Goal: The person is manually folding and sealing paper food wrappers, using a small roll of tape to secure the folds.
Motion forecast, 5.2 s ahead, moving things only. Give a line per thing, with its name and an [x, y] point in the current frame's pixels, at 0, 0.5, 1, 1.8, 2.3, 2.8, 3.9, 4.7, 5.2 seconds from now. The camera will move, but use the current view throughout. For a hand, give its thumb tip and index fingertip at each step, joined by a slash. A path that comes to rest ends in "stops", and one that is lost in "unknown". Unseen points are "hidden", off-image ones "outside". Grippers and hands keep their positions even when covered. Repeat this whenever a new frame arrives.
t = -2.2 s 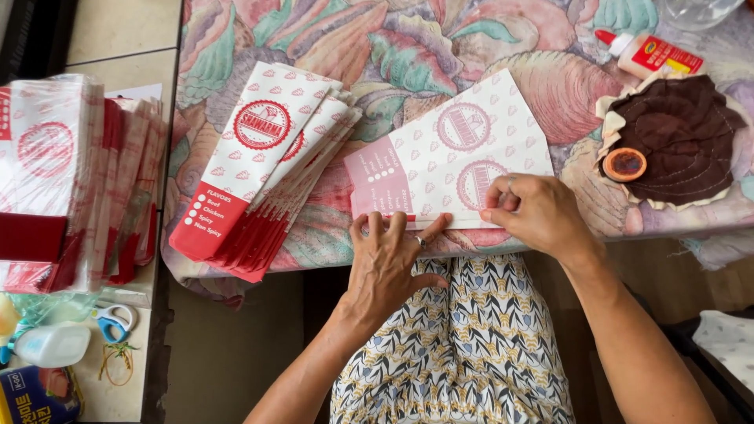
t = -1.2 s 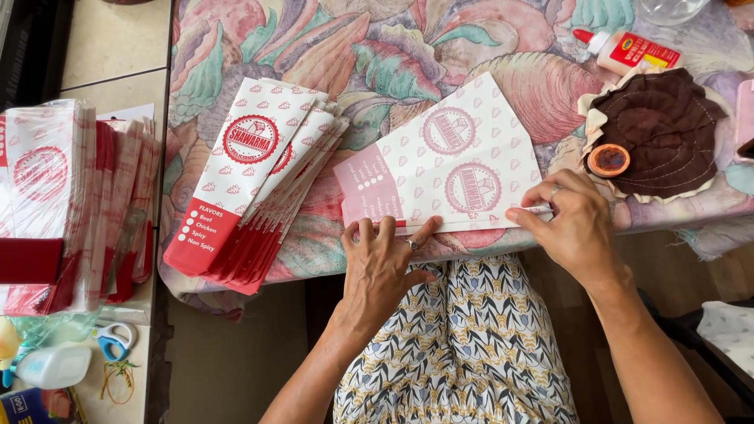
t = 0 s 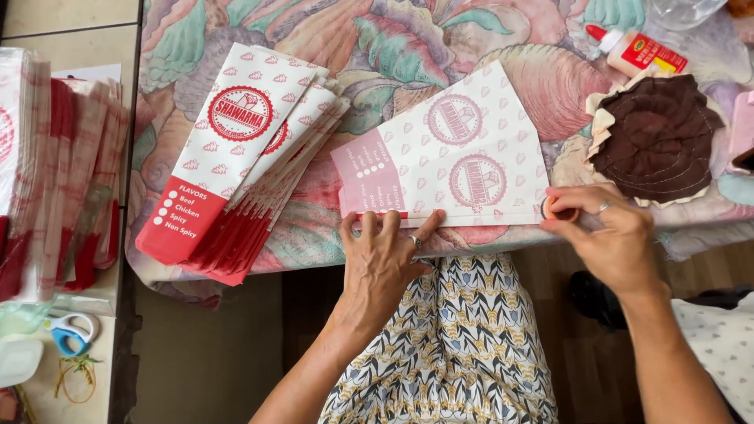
small orange tape roll: [560, 210] [557, 215] [462, 215] [390, 211] hidden hidden [310, 207] stops
left hand: [429, 271]/[439, 207] [424, 270]/[438, 210] [420, 256]/[403, 214] [421, 257]/[399, 207] [394, 228]/[392, 218] [441, 220]/[441, 208] [432, 250]/[431, 228] [455, 238]/[424, 196] [453, 237]/[430, 212]
right hand: [538, 224]/[552, 208] [535, 226]/[546, 213] [443, 234]/[446, 214] [421, 230]/[426, 201] [453, 232]/[452, 212] [452, 231]/[449, 214] [451, 211]/[456, 212] [439, 94]/[440, 85] [449, 185]/[451, 187]

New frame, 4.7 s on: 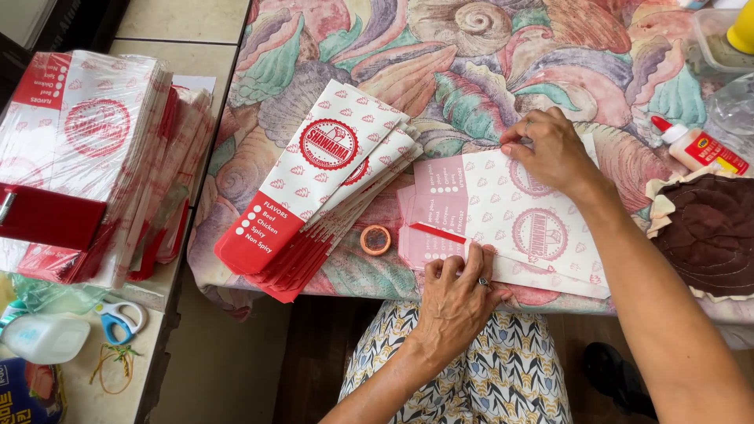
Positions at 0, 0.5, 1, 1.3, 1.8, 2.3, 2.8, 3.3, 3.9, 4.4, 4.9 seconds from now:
small orange tape roll: [375, 240] [375, 240] [375, 240] [375, 240] [375, 240] [375, 240] [375, 240] [375, 240] [375, 240] [375, 240] [488, 213]
red and white shawarma paper wrapper: [512, 212] [517, 230] [514, 231] [515, 230] [515, 230] [515, 233] [517, 232] [518, 233] [515, 237] [518, 234] [518, 226]
left hand: [512, 293]/[485, 247] [508, 291]/[485, 262] [458, 247]/[466, 242] [444, 242]/[446, 245] [437, 237]/[446, 236] [433, 231]/[450, 232] [445, 234]/[451, 234] [448, 245]/[451, 241] [521, 313]/[503, 244] [511, 305]/[504, 249] [503, 314]/[508, 246]
right hand: [505, 151]/[506, 143] [512, 241]/[514, 243] [500, 250]/[501, 248] [505, 254]/[502, 252] [566, 271]/[558, 265] [559, 269]/[559, 267] [581, 276]/[581, 274] [581, 276]/[587, 277] [568, 307]/[575, 285] [389, 259]/[391, 247] [494, 220]/[481, 205]

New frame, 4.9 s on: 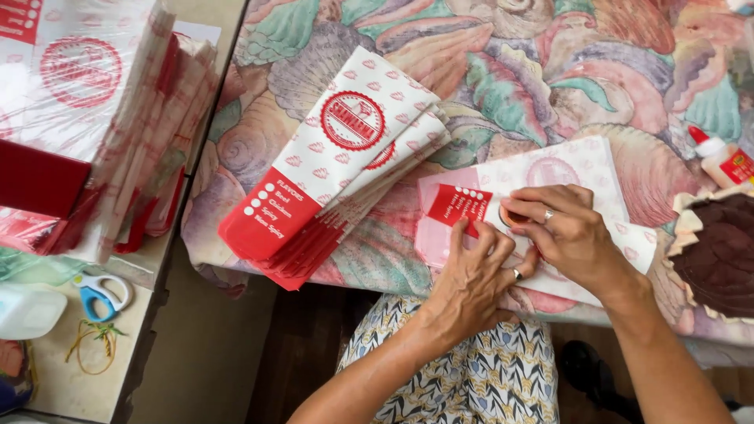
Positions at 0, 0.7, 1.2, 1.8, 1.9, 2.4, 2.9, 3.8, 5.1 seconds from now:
small orange tape roll: [514, 213] [619, 220] [436, 189] [506, 205] [449, 199] [678, 242] [666, 289] [670, 257] [682, 259]
red and white shawarma paper wrapper: [542, 230] [538, 233] [535, 234] [531, 233] [534, 235] [540, 239] [528, 237] [323, 149] [327, 150]
red and white shawarma paper wrapper: [542, 177] [542, 177] [542, 177] [542, 177] [542, 177] [542, 177] [542, 177] [542, 177] [530, 221]
left hand: [514, 318]/[530, 250] [518, 326]/[535, 248] [510, 319]/[528, 259] [510, 319]/[530, 256] [515, 320]/[531, 260] [511, 264]/[529, 245] [498, 247]/[524, 241] [342, 197]/[289, 157] [438, 278]/[440, 200]
right hand: [519, 221]/[508, 205] [615, 236]/[612, 208] [432, 201]/[423, 184] [498, 217]/[491, 201] [443, 210]/[436, 194] [665, 247]/[674, 227] [654, 287]/[662, 277] [652, 264]/[688, 238] [598, 302]/[627, 266]

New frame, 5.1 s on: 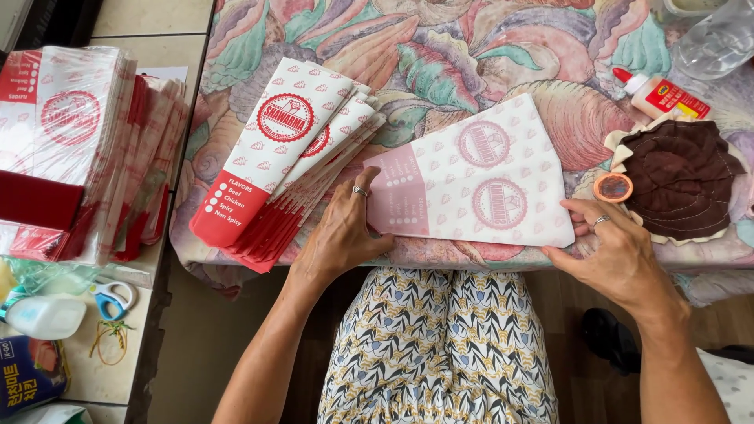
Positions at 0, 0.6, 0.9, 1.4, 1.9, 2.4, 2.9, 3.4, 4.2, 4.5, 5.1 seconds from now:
left hand: [389, 242]/[379, 172] [393, 239]/[380, 185] [390, 238]/[381, 198] [393, 235]/[380, 207] [402, 240]/[378, 215] [403, 238]/[380, 211] [402, 233]/[379, 210] [397, 232]/[381, 209] [402, 235]/[380, 209] [401, 232]/[381, 209] [400, 227]/[382, 208]
right hand: [550, 244]/[564, 203] [553, 245]/[564, 221] [553, 244]/[565, 221] [548, 242]/[555, 235] [486, 240]/[483, 236] [465, 239]/[465, 235] [464, 239]/[466, 234] [464, 234]/[465, 233] [461, 234]/[465, 232] stops

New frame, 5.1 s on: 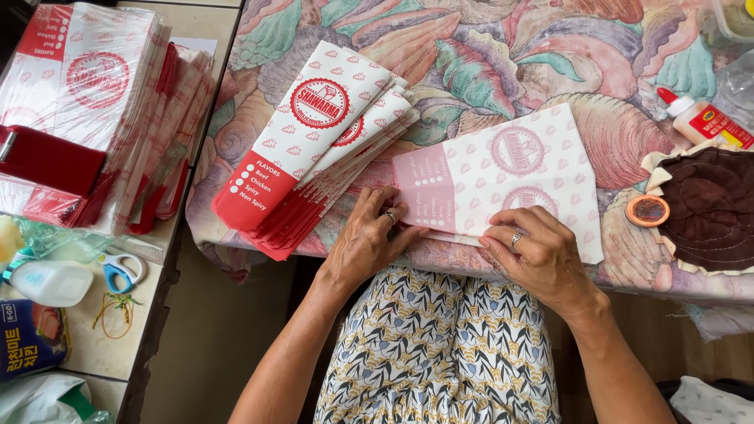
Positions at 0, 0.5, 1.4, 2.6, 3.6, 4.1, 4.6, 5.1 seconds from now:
left hand: [426, 228]/[409, 207] [425, 235]/[407, 206] [418, 227]/[410, 222] [414, 212]/[416, 213] [463, 278]/[466, 231] [468, 303]/[470, 233] [469, 302]/[482, 232] [454, 306]/[493, 236]
right hand: [486, 236]/[488, 237] [460, 234]/[462, 237] [459, 234]/[463, 235] [466, 230]/[465, 224] [495, 238]/[499, 231] [510, 238]/[512, 239] [511, 242]/[513, 235] [535, 245]/[539, 244]

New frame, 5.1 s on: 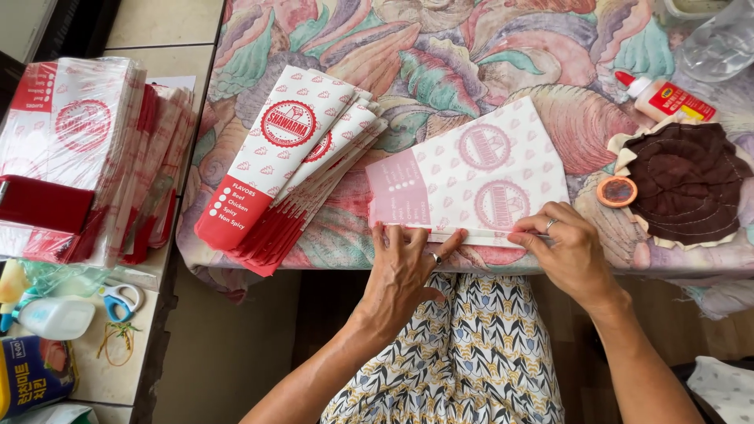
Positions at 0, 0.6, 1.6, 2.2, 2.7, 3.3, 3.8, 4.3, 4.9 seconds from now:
small orange tape roll: [616, 191] [616, 191] [618, 191] [520, 235] [494, 238] [570, 237] [551, 233] [502, 230] [436, 226]
left hand: [440, 302]/[466, 230] [436, 295]/[463, 227] [442, 290]/[461, 227] [434, 289]/[459, 227] [436, 283]/[459, 226] [442, 281]/[461, 225] [436, 274]/[459, 222] [436, 268]/[422, 224] [436, 268]/[426, 218]
right hand: [509, 235]/[513, 232] [519, 237]/[534, 234] [602, 197]/[611, 188] [511, 236]/[512, 226] [481, 239]/[482, 232] [557, 233]/[565, 224] [536, 232]/[543, 221] [486, 241]/[491, 214] [416, 234]/[416, 203]

